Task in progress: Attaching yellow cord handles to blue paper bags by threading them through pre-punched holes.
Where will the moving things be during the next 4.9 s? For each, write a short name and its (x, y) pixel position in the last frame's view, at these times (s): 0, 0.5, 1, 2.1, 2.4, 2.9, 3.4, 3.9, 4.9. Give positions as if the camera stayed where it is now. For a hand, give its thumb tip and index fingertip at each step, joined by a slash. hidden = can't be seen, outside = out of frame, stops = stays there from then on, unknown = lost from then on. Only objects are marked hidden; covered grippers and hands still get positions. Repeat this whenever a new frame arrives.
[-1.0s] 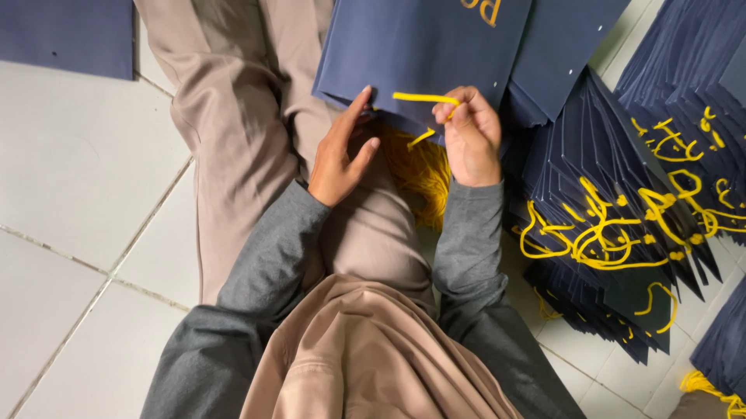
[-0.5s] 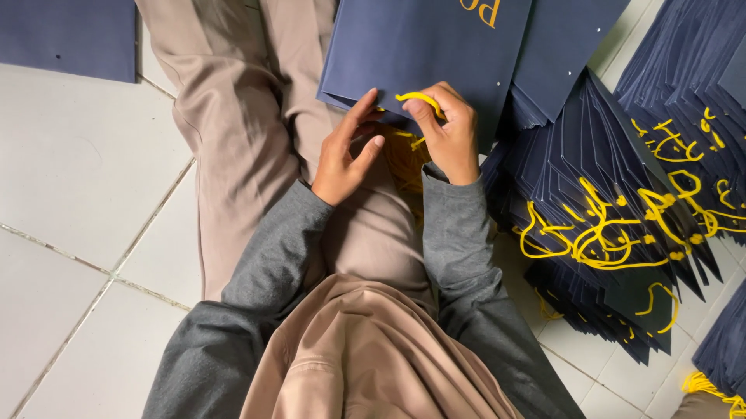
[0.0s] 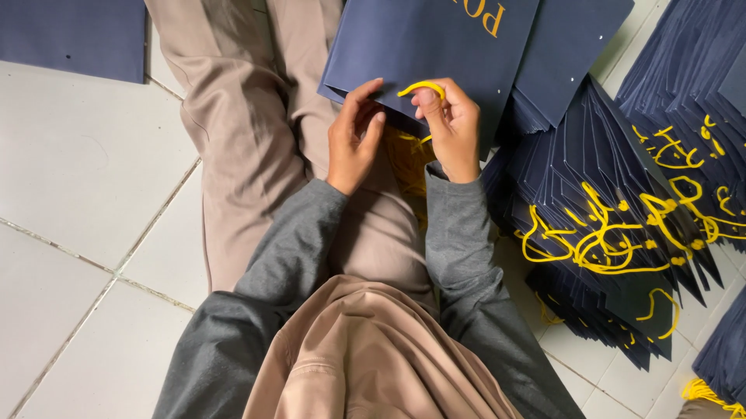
blue POLO paper bag: (429, 56) (429, 55) (430, 57) (424, 54) (422, 54) (422, 51) (419, 54) (411, 56) (424, 53)
yellow cord handle: (432, 86) (430, 84) (444, 85) (412, 84) (420, 82) (425, 72) (419, 81) (409, 76) (415, 51)
left hand: (380, 114)/(376, 80) (387, 119)/(393, 86) (382, 120)/(395, 94) (380, 111)/(363, 61) (380, 108)/(367, 63) (383, 107)/(367, 64) (368, 100)/(350, 54) (417, 128)/(400, 96) (367, 128)/(373, 142)
right hand: (424, 91)/(412, 89) (410, 87)/(408, 85) (430, 89)/(425, 88) (394, 91)/(396, 87) (398, 93)/(399, 89) (398, 85)/(399, 84) (430, 118)/(432, 104) (425, 110)/(428, 107) (458, 143)/(474, 129)

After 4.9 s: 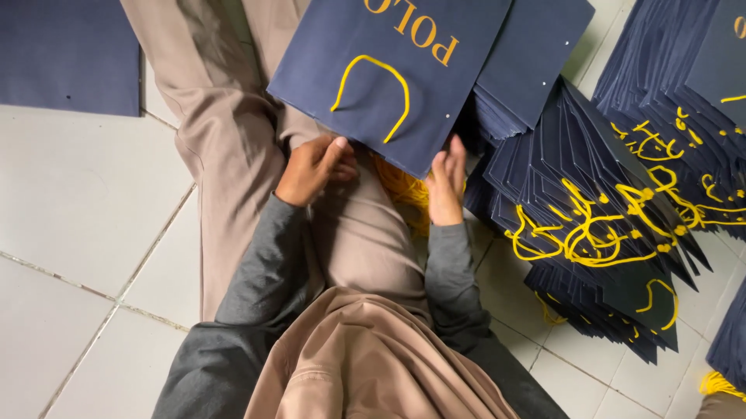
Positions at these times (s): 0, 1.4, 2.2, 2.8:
blue POLO paper bag: (390, 64) (674, 190) (699, 194) (699, 194)
yellow cord handle: (379, 63) (712, 194) (740, 199) (740, 199)
left hand: (345, 140)/(354, 153) (604, 171)/(602, 145) (613, 164)/(628, 150) (485, 63)/(500, 38)
right hand: (438, 146)/(455, 131) (684, 270)/(686, 257) (693, 282)/(715, 289) (584, 165)/(619, 148)

